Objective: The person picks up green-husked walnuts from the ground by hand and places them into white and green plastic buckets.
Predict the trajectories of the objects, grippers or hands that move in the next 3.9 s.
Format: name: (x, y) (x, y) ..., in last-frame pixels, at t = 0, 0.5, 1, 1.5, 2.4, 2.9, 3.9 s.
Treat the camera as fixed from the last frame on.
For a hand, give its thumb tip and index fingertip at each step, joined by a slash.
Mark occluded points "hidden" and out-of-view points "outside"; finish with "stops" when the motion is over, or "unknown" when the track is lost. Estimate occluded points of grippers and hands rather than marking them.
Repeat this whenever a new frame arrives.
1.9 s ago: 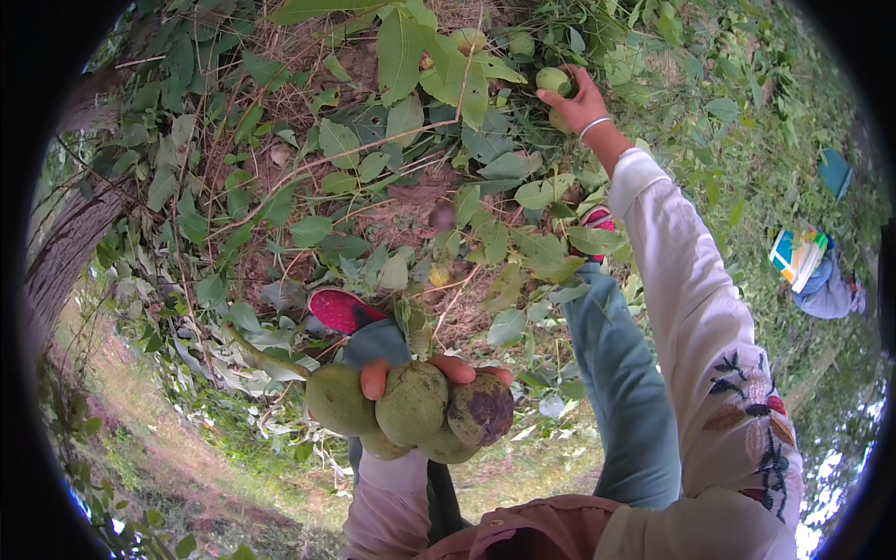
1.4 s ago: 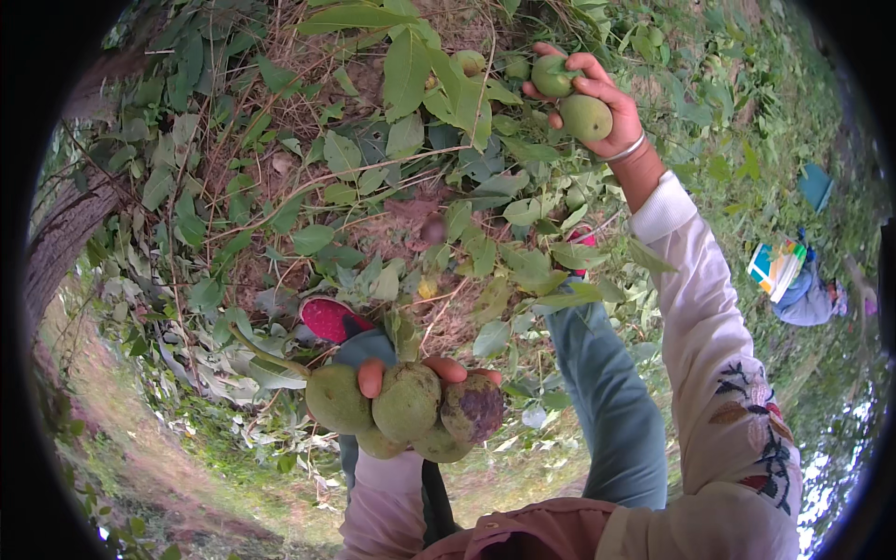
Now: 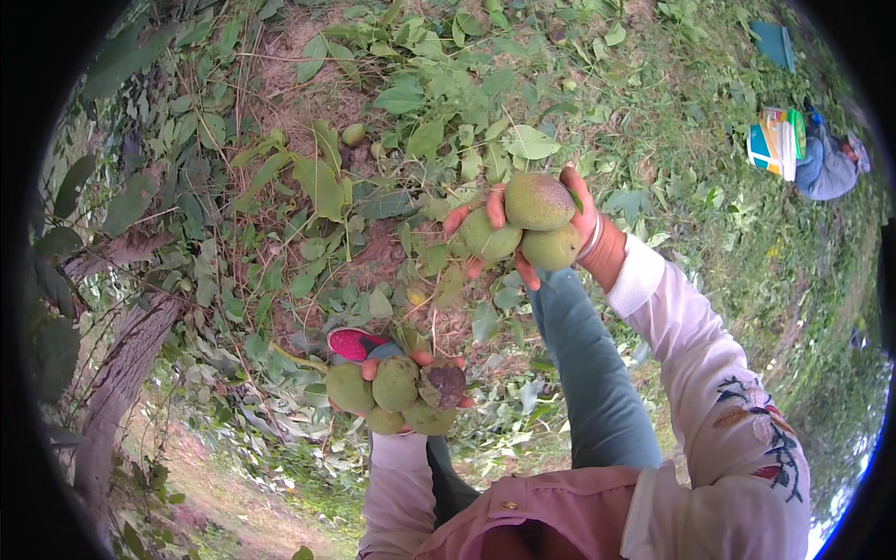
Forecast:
handful of green walnuts with a stem: (396, 392) (779, 422) hidden hidden hidden hidden hidden
yellow-green walnut: (550, 245) (793, 344) (819, 338) (866, 252) (817, 186) hidden hidden
round green walnut: (490, 234) (792, 324) (825, 313) (869, 231) hidden hidden hidden
brown-tinged green walnut: (538, 202) (767, 304) (808, 309) (862, 245) (815, 178) hidden hidden
left hand: (362, 380)/(372, 373) (789, 411)/(813, 371) unknown
right hand: (573, 159)/(489, 220) (805, 291)/(793, 300) (825, 313)/(827, 302) (867, 253)/(871, 239) (824, 200)/(822, 191) (804, 170)/(801, 167) (802, 155)/(798, 156)

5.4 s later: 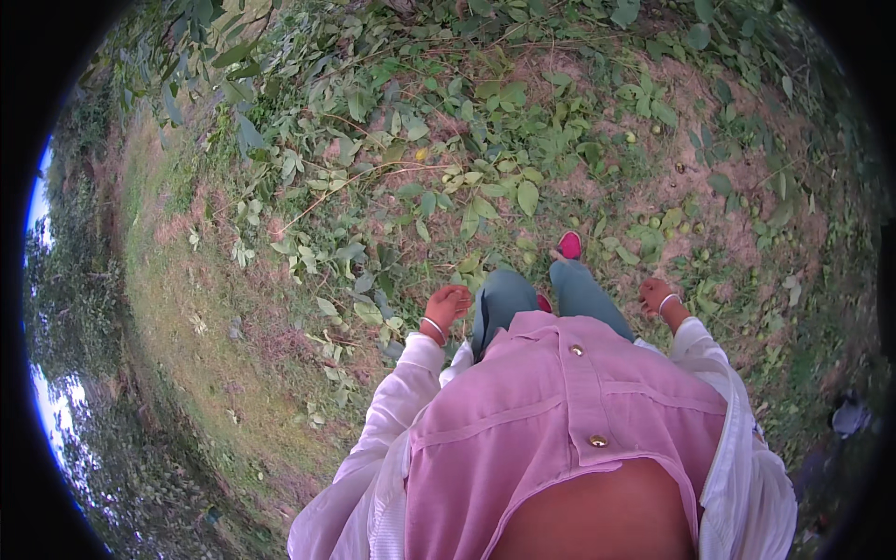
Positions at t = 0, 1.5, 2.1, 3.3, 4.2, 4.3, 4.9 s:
left hand: (458, 291)/(465, 289) (416, 133)/(422, 139) (423, 119)/(427, 125) (443, 90)/(450, 95) (436, 78)/(449, 89) (436, 79)/(448, 90) (437, 85)/(449, 95)
right hand: (642, 288)/(638, 292) (420, 121)/(429, 111) (530, 89)/(531, 91) (516, 102)/(518, 102) (448, 176)/(451, 175) (446, 178)/(449, 177) (497, 147)/(503, 144)

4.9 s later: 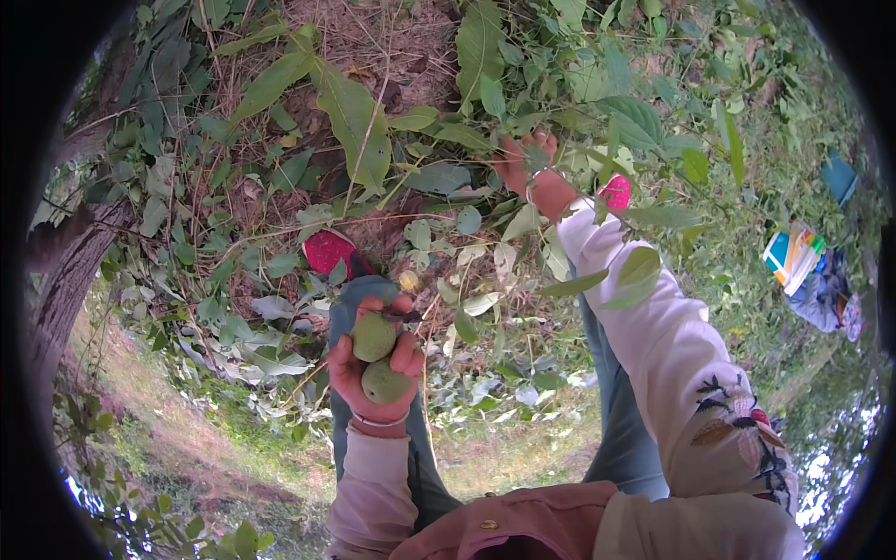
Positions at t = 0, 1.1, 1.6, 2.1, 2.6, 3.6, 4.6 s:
green walnut: (384, 381) (415, 376) (455, 362) (475, 395) (423, 407) (357, 448) (422, 441)
green walnut: (372, 336) (399, 330) (436, 312) (451, 355) (404, 361) (345, 408) (415, 399)
half-blackened green walnut: hidden hidden (533, 258) (520, 361) (474, 362) (406, 424) (485, 409)
green walnut with small stem: hidden hidden hidden hidden hidden (387, 375) (473, 349)
fallen sprig of broad green leaves: hidden outside outside outside (507, 90) (441, 17) (441, 17)
left hand: (338, 337)/(374, 297) (358, 327)/(404, 287) (386, 317)/(454, 271) (374, 334)/(481, 356) (343, 357)/(439, 350) (302, 413)/(356, 300) (370, 399)/(448, 331)
right hand: (502, 174)/(496, 154) (456, 200)/(453, 171) (528, 292)/(540, 215) (542, 16)/outside (507, 155)/(494, 130) (400, 400)/(313, 335) (534, 89)/(549, 74)

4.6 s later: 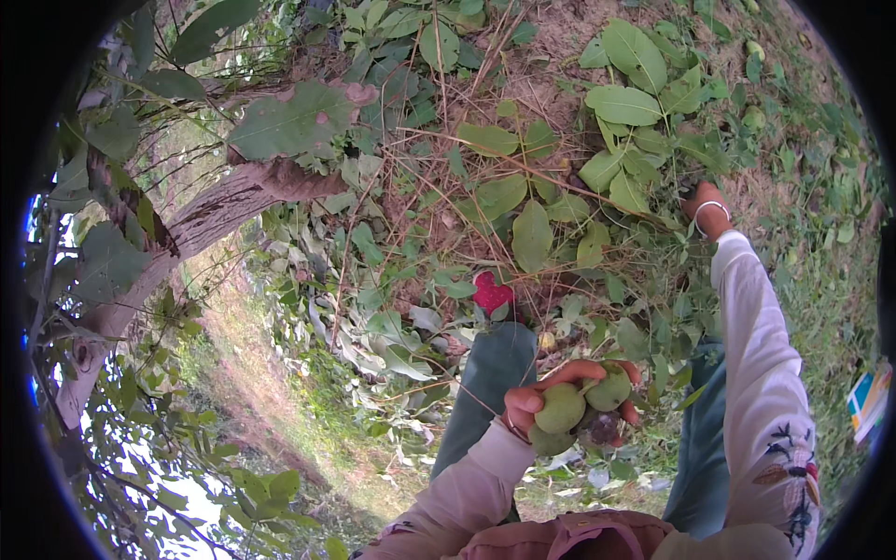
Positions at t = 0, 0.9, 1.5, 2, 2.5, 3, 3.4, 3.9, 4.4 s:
green walnut: (550, 437) (582, 546) outside hidden hidden hidden hidden outside outside
green walnut: (559, 407) (602, 517) outside hidden hidden hidden hidden outside outside
half-blackened green walnut: (599, 427) (631, 534) outside hidden hidden hidden hidden outside outside
green walnut with small stem: (606, 386) (652, 500) outside hidden hidden hidden hidden outside outside
large dark-patched walnut: hidden (762, 360) hidden hidden hidden hidden hidden outside outside
left hand: (527, 399)/(597, 370) (574, 514)/(652, 471) outside unknown
right hand: (686, 201)/(700, 188) (745, 377)/(764, 338) unknown

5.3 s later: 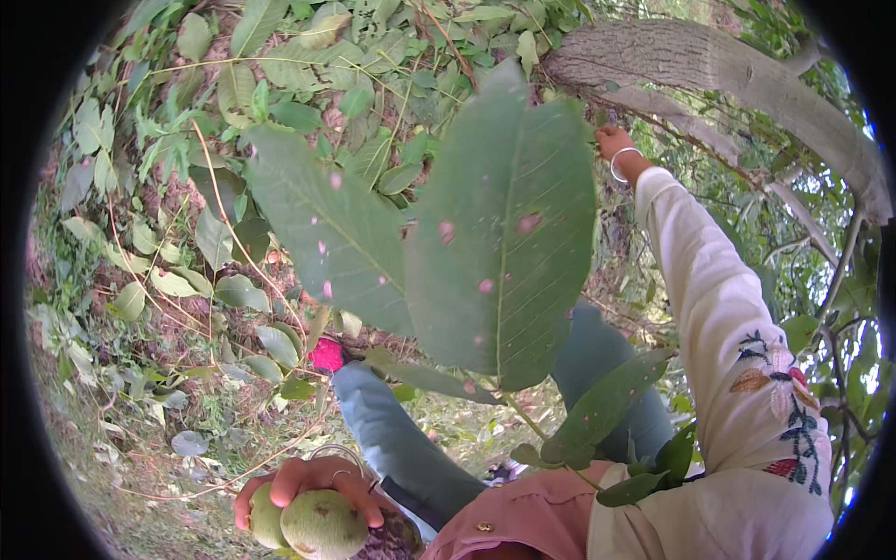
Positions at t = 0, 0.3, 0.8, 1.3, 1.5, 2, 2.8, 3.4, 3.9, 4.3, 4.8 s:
green walnut: (270, 515) (256, 544) (260, 529) hidden hidden hidden hidden hidden hidden hidden (290, 471)
yellow-green walnut: (323, 525) (315, 553) (296, 533) (240, 453) (264, 424) (286, 379) (322, 314) (289, 369) (254, 407) (267, 408) (387, 463)
large dark-patched walnut: (389, 540) outside (335, 552) hidden hidden hidden hidden hidden hidden hidden (401, 495)
bunch of green walnuts with leaves: hidden hidden hidden hidden (551, 110) (554, 110) (549, 100) (604, 189) (550, 216) (537, 213) (585, 228)
left hand: (260, 544)/(224, 518) (249, 545)/(231, 537) (240, 527)/(231, 526) (235, 454)/(223, 449) (246, 420)/(234, 417) (266, 367)/(257, 363) (284, 307)/(290, 303) (269, 357)/(263, 343) (243, 411)/(230, 399) (258, 408)/(245, 396) (274, 462)/(277, 466)
right hand: (597, 135)/(596, 136) (548, 155)/(549, 156) (518, 192)/(518, 188) (579, 114)/(578, 109) (559, 123)/(562, 120) (561, 110)/(560, 111) (536, 95)/(547, 90) (610, 177)/(597, 169) (536, 222)/(546, 216) (536, 226)/(537, 210) (590, 210)/(598, 207)

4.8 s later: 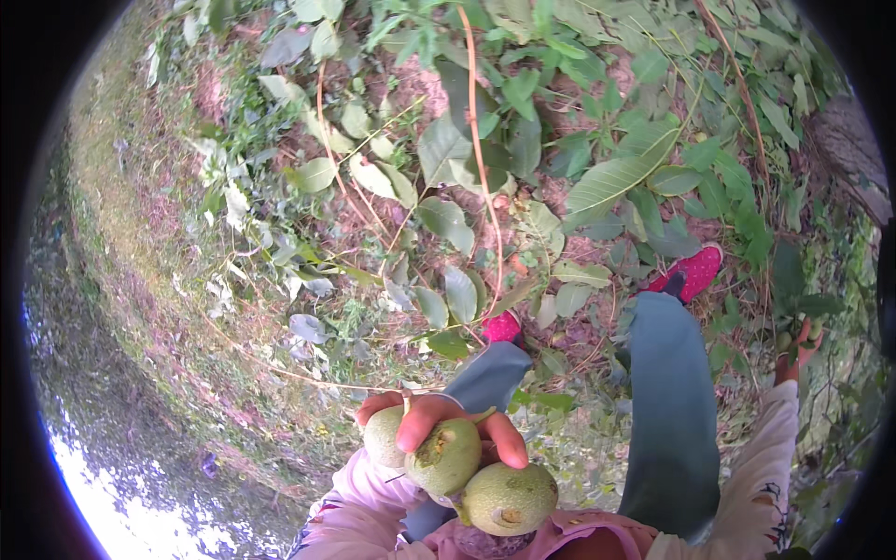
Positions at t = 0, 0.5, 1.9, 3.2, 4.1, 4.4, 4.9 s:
green walnut: hidden hidden outside outside outside (448, 546) hidden
green walnut: (388, 435) (260, 554) outside outside outside (449, 548) hidden
half-blackened green walnut: hidden hidden outside outside (439, 559) hidden hidden
green walnut with small stem: (442, 454) outside outside outside (440, 559) hidden hidden
yellow-green walnut: (508, 498) outside outside outside (434, 557) hidden hidden
large dark-patched walnut: (493, 540) outside outside outside (433, 556) (437, 542) hidden
bunch of green walnuts with leaves: (798, 336) (693, 374) (292, 539) (342, 524) (389, 525) (395, 519) (416, 534)
left hand: (376, 413)/(375, 423) (256, 538)/(247, 552) outside outside outside (450, 551)/(445, 545) (432, 539)/(430, 535)
right hand: (810, 318)/(816, 319) (760, 312)/(657, 313) (272, 538)/(299, 545) (340, 529)/(349, 530) (384, 531)/(391, 528) (392, 527)/(397, 523) (415, 542)/(415, 535)

